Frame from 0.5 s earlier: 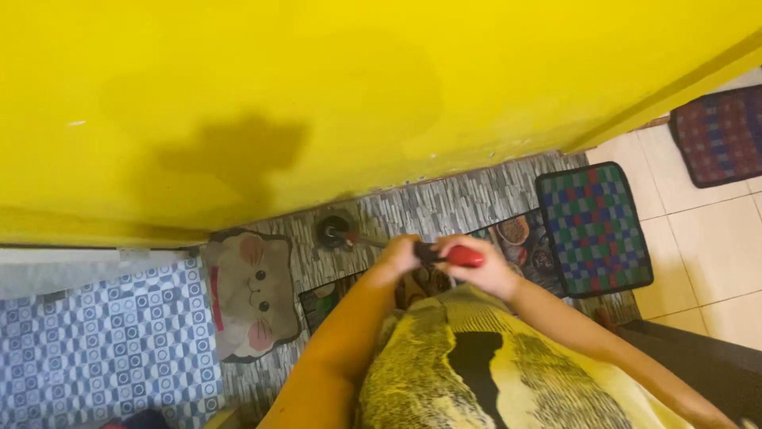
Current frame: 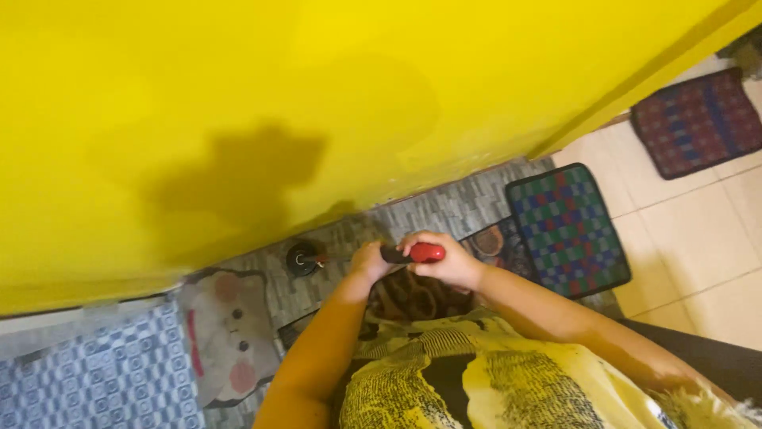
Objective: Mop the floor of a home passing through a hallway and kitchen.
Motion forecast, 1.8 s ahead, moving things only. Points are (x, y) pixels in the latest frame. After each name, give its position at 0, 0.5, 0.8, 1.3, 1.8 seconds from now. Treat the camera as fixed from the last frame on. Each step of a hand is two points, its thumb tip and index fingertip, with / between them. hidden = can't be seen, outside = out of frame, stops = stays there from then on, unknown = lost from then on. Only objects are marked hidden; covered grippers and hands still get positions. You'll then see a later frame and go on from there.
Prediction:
spin mop with red and black handle: (361, 256) (524, 251) (538, 261) (406, 250) (258, 226)
left hand: (398, 260)/(386, 248) (551, 273)/(553, 260) (550, 274)/(549, 263) (424, 247)/(423, 236) (300, 213)/(294, 203)
right hand: (411, 273)/(408, 258) (594, 299)/(599, 284) (608, 297)/(613, 288) (469, 249)/(468, 240) (285, 224)/(280, 211)

